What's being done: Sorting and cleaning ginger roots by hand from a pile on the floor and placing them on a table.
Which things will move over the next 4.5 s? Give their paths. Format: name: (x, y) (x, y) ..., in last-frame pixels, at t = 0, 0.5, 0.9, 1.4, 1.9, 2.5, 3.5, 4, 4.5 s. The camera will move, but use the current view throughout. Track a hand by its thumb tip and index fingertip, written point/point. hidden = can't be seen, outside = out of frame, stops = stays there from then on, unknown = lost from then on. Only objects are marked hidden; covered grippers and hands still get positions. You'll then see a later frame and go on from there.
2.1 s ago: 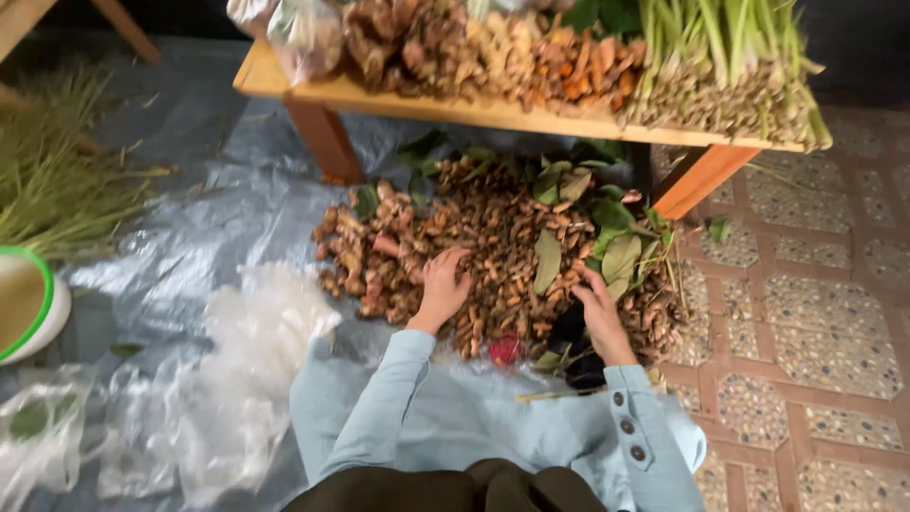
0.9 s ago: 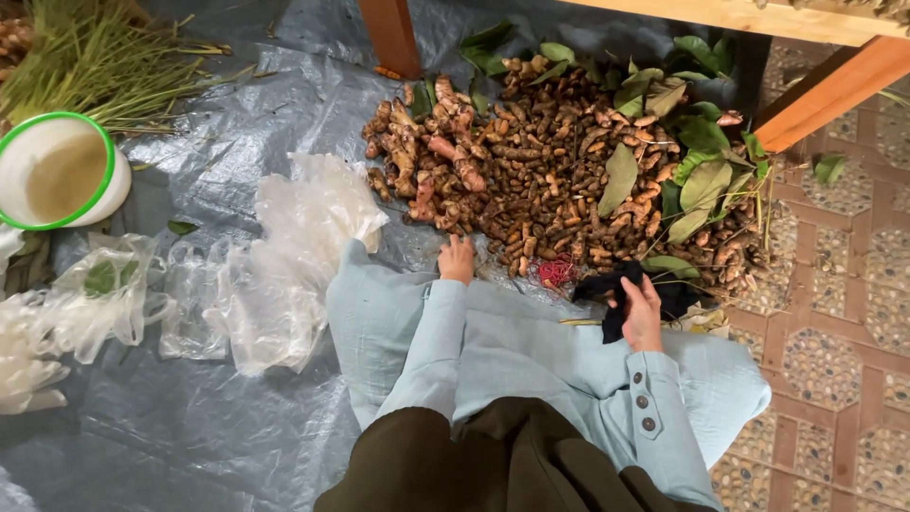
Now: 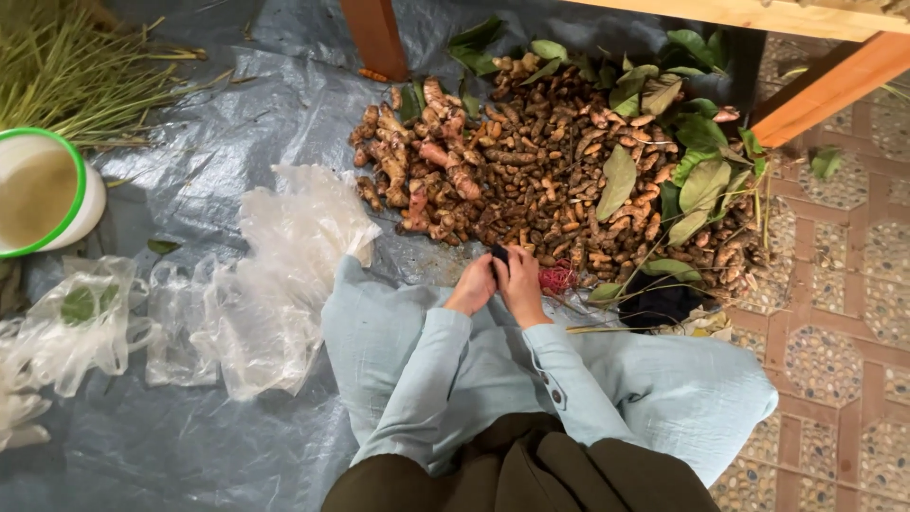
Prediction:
black cloth: (499, 256) (527, 272) (533, 255) (521, 256) (495, 256) (560, 257) (635, 221) (593, 263) (551, 279)
handful of small ginger roots: (498, 261) (510, 262) (516, 252) (504, 259) (512, 259) (524, 261) (519, 260) (521, 274) (523, 267)
left hand: (491, 249)/(507, 251) (504, 256)/(520, 255) (495, 245)/(503, 241) (490, 251)/(500, 248) (489, 252)/(501, 247) (514, 246)/(532, 244) (505, 240)/(515, 233) (519, 262)/(522, 257) (529, 270)/(525, 262)
right hand: (490, 258)/(502, 246) (533, 236)/(539, 258) (549, 234)/(536, 230) (543, 238)/(525, 234) (492, 252)/(484, 238) (576, 214)/(576, 210) (626, 222)/(633, 212) (580, 266)/(580, 244) (542, 280)/(539, 264)

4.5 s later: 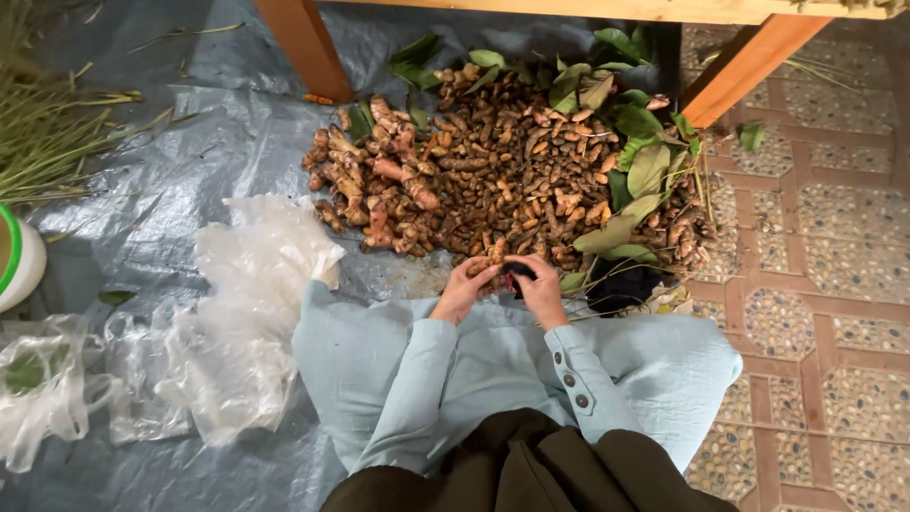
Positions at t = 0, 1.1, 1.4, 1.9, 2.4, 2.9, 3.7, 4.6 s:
black cloth: (518, 270) (504, 267) (520, 270) (505, 251) (521, 258) (504, 263) (503, 268) (514, 259)
left hand: (496, 266)/(492, 260) (479, 253)/(491, 254) (490, 262)/(491, 254) (496, 274)/(495, 261) (489, 266)/(487, 251) (481, 257)/(478, 244) (471, 249)/(476, 249) (490, 258)/(498, 266)
right hand: (509, 273)/(504, 258) (513, 270)/(497, 247) (523, 255)/(513, 241) (507, 254)/(501, 240) (528, 233)/(517, 229) (503, 253)/(504, 246) (507, 251)/(495, 241) (516, 252)/(512, 239)

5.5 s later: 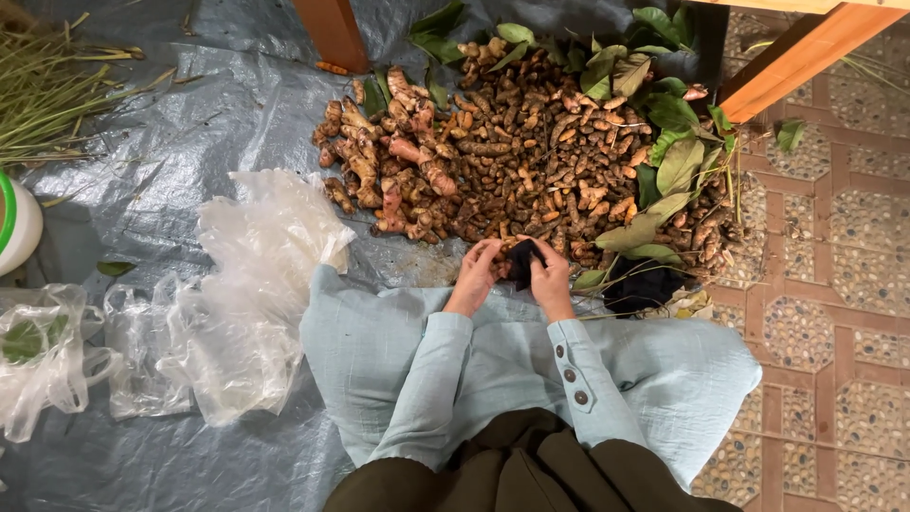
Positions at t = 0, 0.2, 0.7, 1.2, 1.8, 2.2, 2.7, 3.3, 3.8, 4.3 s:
black cloth: (522, 259) (529, 258) (525, 269) (533, 265) (638, 243) (620, 251) (626, 244) (583, 241) (591, 243) (658, 259)
handful of small ginger roots: (500, 259) (504, 255) (501, 251) (504, 253) (489, 261) (493, 260) (496, 261) (535, 237) stops
left hand: (498, 240)/(501, 244) (504, 248)/(505, 245) (510, 257)/(497, 223) (505, 250)/(501, 224) (495, 249)/(488, 233) (498, 251)/(493, 236) (504, 257)/(497, 239) (537, 226)/(530, 225) (534, 230)/(521, 222) (539, 240)/(527, 223)
right hand: (531, 253)/(518, 235) (535, 248)/(525, 230) (537, 243)/(537, 237) (550, 248)/(542, 238) (664, 217)/(652, 215) (621, 208)/(631, 198) (625, 209)/(636, 202) (575, 222)/(578, 209) (594, 227)/(584, 221) (675, 213)/(673, 208)

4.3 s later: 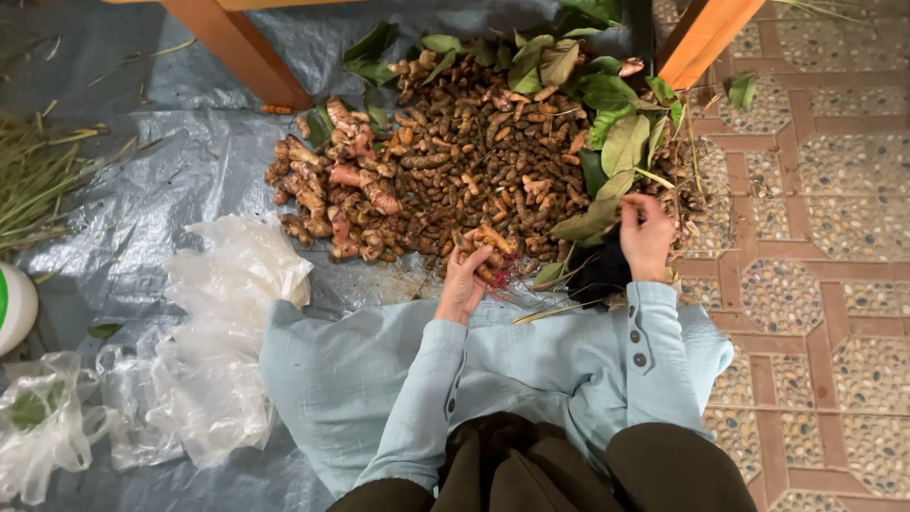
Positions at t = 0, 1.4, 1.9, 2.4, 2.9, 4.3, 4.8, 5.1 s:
black cloth: (614, 253) (459, 259) (468, 260) (459, 267) (472, 253) (487, 237) (443, 259) (452, 263)
handful of small ginger roots: (486, 253) (447, 267) (451, 269) (447, 268) (456, 266) (451, 262) (436, 258) (444, 261)
left hand: (489, 250)/(477, 233) (463, 260)/(454, 242) (471, 269)/(458, 251) (455, 256)/(447, 241) (458, 254)/(453, 241) (439, 248)/(444, 236) (432, 247)/(436, 235) (443, 248)/(442, 239)
right hand: (625, 204)/(622, 199) (458, 253)/(460, 241) (477, 242)/(478, 233) (460, 252)/(465, 233) (481, 244)/(471, 230) (490, 227)/(505, 200) (448, 274)/(450, 244) (458, 255)/(457, 248)

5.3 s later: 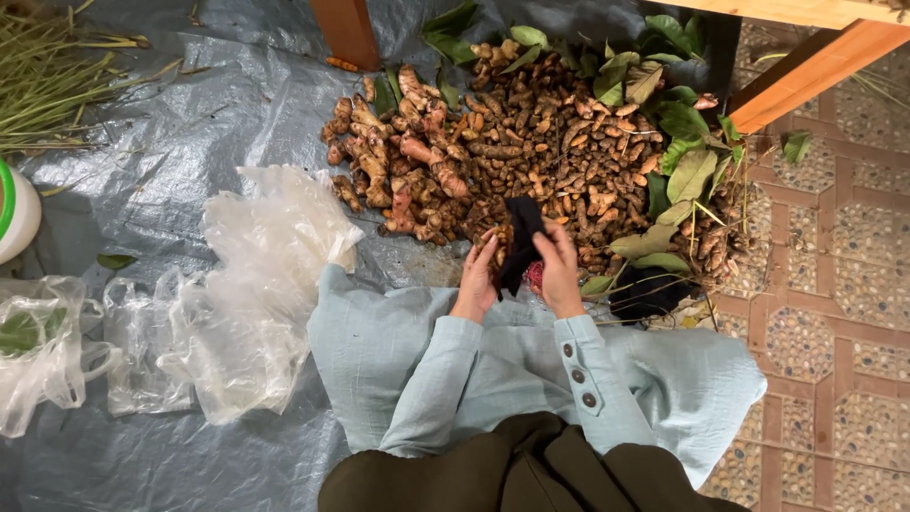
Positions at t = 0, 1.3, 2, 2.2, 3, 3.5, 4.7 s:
black cloth: (520, 242) (499, 254) (505, 266) (515, 268) (526, 262) (585, 285) (629, 272)
handful of small ginger roots: (496, 249) (480, 245) (481, 242) (489, 245) (512, 266) (557, 291) (574, 285)
left hand: (494, 236)/(492, 229) (482, 233)/(480, 222) (482, 237)/(474, 225) (483, 236)/(478, 225) (534, 275)/(524, 254) (575, 297)/(564, 283) (574, 272)/(573, 255)
right hand: (537, 232)/(533, 229) (495, 253)/(501, 240) (494, 264)/(501, 263) (511, 252)/(512, 255) (523, 258)/(519, 250) (594, 262)/(590, 256) (665, 250)/(650, 244)

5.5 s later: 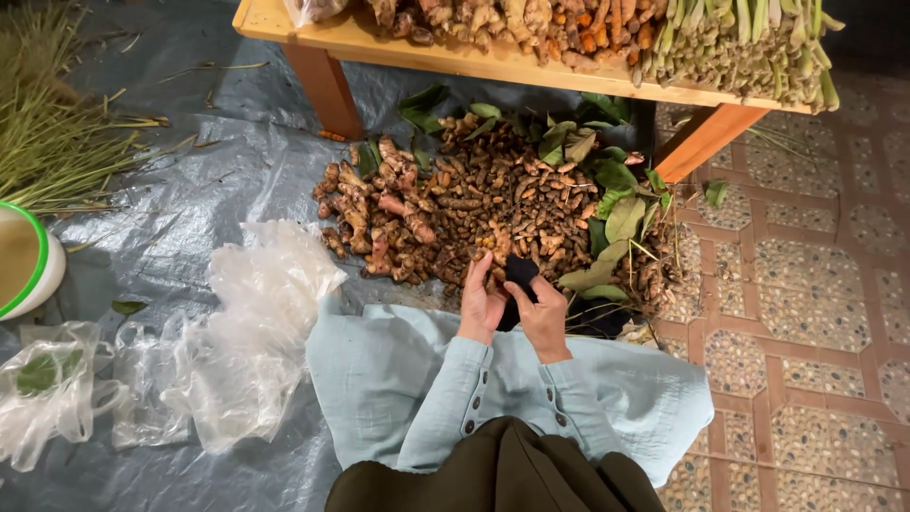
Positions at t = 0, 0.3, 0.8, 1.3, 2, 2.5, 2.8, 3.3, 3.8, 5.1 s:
black cloth: (519, 282) (534, 295) (527, 309) stops
handful of small ginger roots: (493, 270) (498, 272) (515, 271) (519, 248) (514, 223) (509, 218) (511, 182) (546, 153) (528, 159) (634, 27)
left hand: (489, 257)/(484, 245) (490, 257)/(485, 244) (514, 267)/(506, 261) (504, 234)/(510, 241) (507, 221)/(509, 218) (509, 214)/(508, 211) (515, 174)/(512, 170) (549, 152)/(549, 142) (519, 126)/(537, 137) (492, 102)/(525, 111)
right hand: (508, 278)/(509, 271) (534, 275)/(536, 290) (508, 268)/(519, 245) (532, 219)/(544, 203) (604, 10)/outside (579, 34)/(611, 11) (529, 126)/(528, 114) (556, 123)/(555, 103) (662, 15)/(675, 9) (607, 28)/(607, 22)

